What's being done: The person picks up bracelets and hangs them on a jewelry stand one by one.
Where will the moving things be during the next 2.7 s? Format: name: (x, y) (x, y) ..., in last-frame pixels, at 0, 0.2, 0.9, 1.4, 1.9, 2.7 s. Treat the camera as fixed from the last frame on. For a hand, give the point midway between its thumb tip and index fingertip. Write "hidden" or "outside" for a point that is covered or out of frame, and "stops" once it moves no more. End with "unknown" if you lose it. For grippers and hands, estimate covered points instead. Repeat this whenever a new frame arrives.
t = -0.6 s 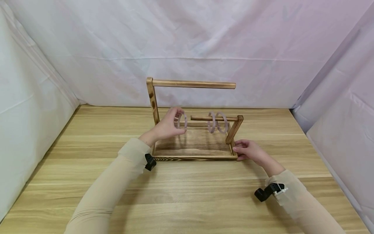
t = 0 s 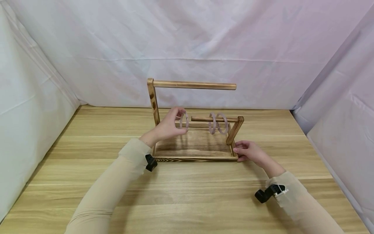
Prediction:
pale translucent bangle bracelet: (184, 122) (185, 122) (189, 121) (193, 119) (197, 120) (204, 120)
left hand: (187, 121) (188, 120) (192, 120) (197, 118) (200, 118) (206, 118)

